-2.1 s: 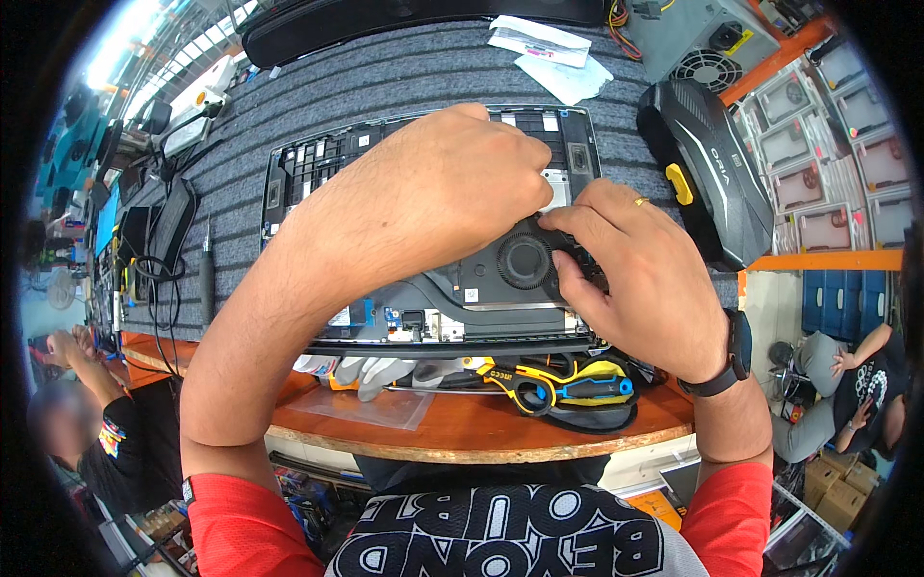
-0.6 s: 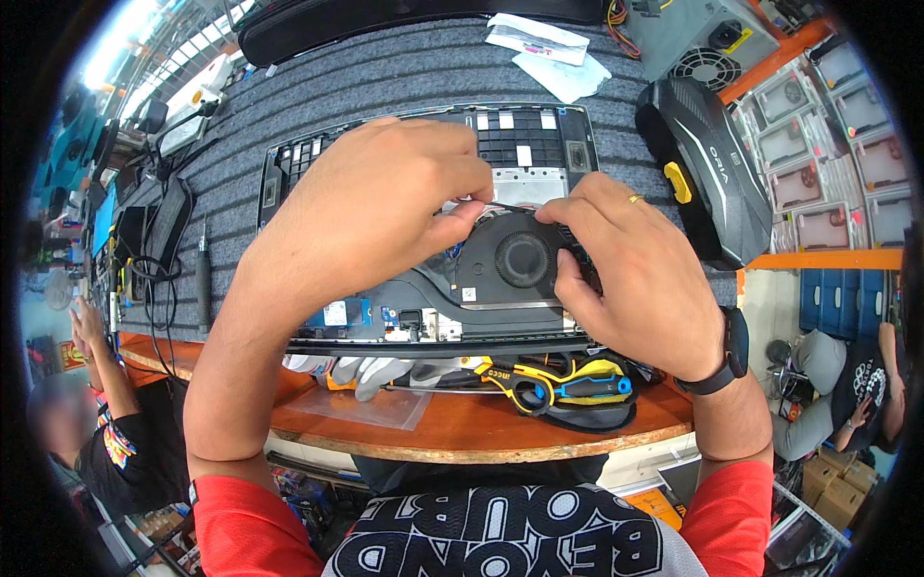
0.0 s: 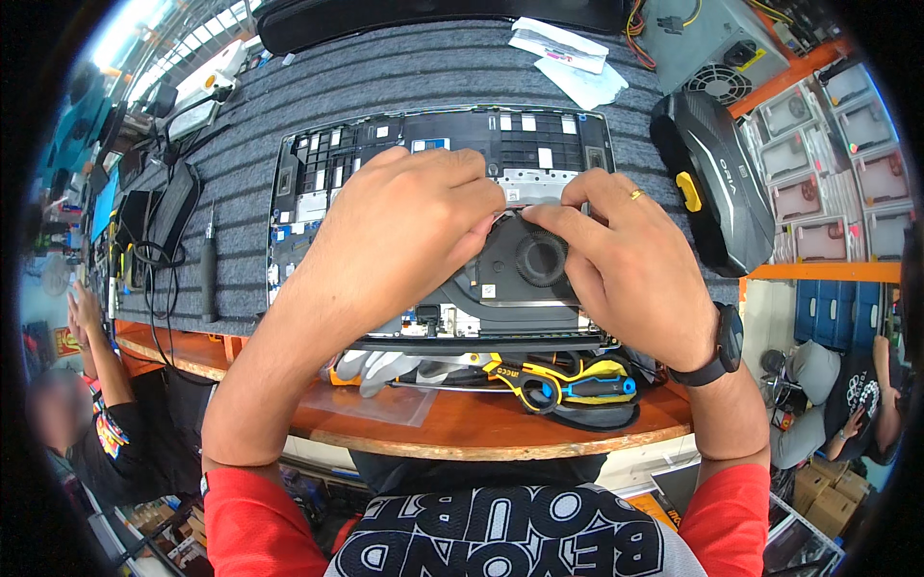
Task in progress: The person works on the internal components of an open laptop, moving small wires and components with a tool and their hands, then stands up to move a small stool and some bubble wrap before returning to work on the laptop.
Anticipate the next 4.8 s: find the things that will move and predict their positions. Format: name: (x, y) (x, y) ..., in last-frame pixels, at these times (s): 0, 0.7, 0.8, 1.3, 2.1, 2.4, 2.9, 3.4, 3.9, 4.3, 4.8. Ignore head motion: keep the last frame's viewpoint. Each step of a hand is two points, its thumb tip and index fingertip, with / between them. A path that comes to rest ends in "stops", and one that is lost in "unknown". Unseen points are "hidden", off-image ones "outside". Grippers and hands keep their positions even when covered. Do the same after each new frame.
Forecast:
thin laptop wire bundle: (511, 211) (517, 209) (518, 209) (514, 211) (506, 214) (498, 215) (500, 217) (492, 219) stops
left hand: (475, 221)/(481, 209) (475, 230)/(485, 215) (477, 230)/(484, 216) (481, 225)/(483, 213) (477, 245)/(478, 226) (476, 230)/(475, 212) (474, 241)/(468, 227) (468, 227)/(465, 216) (474, 234)/(467, 215) (474, 228)/(464, 216) (483, 228)/(474, 211)
right hand: (583, 246)/(541, 214) (579, 244)/(540, 208) (578, 244)/(540, 208) (559, 244)/(544, 210) (562, 242)/(540, 219) (561, 243)/(534, 219) (561, 243)/(531, 216) (568, 246)/(523, 220) (560, 251)/(521, 218) (561, 254)/(525, 221) (534, 244)/(517, 214)

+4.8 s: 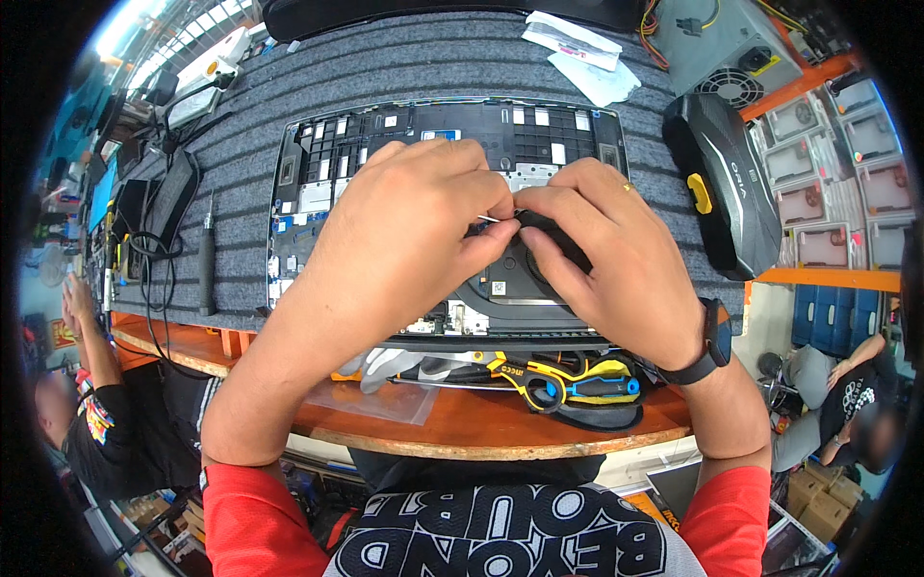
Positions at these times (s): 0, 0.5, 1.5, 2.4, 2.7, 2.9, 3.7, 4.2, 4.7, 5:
thin laptop wire bundle: (505, 218) (506, 217) (513, 219) (518, 211) (518, 213) (522, 208) (537, 222) (534, 231) (520, 233) (522, 245)
left hand: (493, 223)/(485, 206) (479, 240)/(474, 226) (481, 318)/(489, 279) (495, 234)/(494, 213) (503, 225)/(500, 204) (502, 222)/(499, 204) (505, 204)/(489, 187) (504, 216)/(496, 199) (448, 380)/(467, 358) (493, 406)/(515, 386)
right hand: (544, 241)/(529, 210) (560, 227)/(550, 211) (535, 249)/(543, 238) (544, 224)/(541, 213) (549, 225)/(544, 214) (559, 230)/(547, 213) (576, 244)/(558, 228) (561, 242)/(546, 221) (541, 230)/(517, 215) (531, 223)/(521, 211)

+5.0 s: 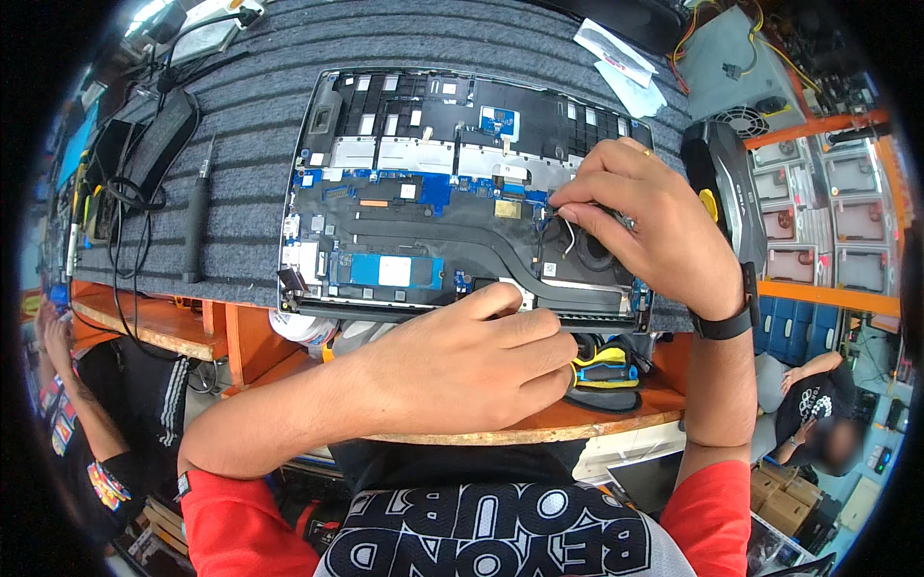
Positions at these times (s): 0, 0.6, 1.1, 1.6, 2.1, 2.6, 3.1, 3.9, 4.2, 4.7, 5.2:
thin laptop wire bundle: (567, 231) (563, 227) (560, 224) (567, 237) (561, 237) (561, 239) (561, 209) (564, 194) stops
left hand: (526, 388)/(549, 368) (535, 353)/(575, 311) unknown
right hand: (579, 212)/(571, 199) (594, 227)/(578, 206) (589, 222)/(576, 201) (571, 219)/(571, 206) (602, 237)/(581, 216) (600, 239)/(577, 216) (617, 216)/(588, 184) (607, 206)/(586, 187) (603, 206)/(585, 190) (605, 223)/(590, 207) (609, 224)/(584, 205)

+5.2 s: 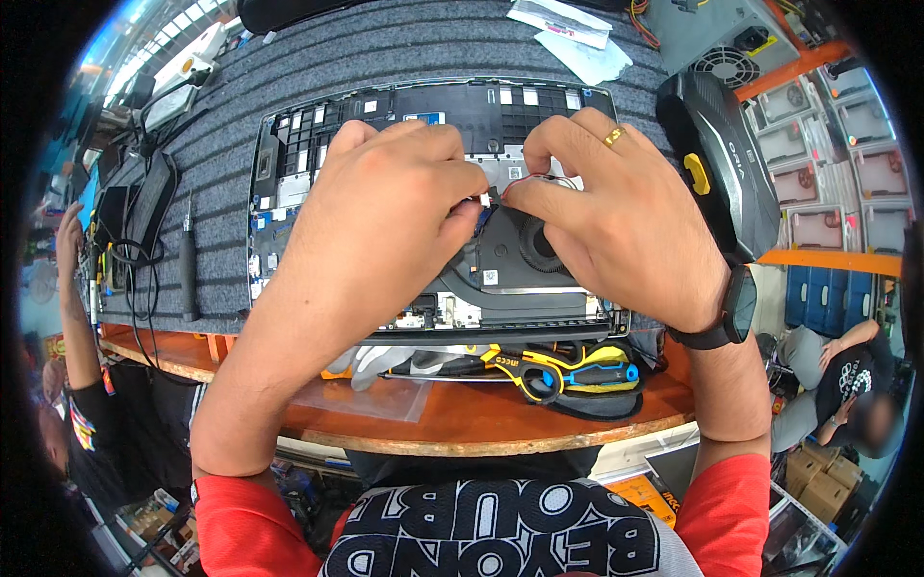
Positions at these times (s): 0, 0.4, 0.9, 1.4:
right hand: (567, 214)/(530, 198) (594, 194)/(544, 173) (579, 212)/(530, 196) (554, 191)/(544, 174)

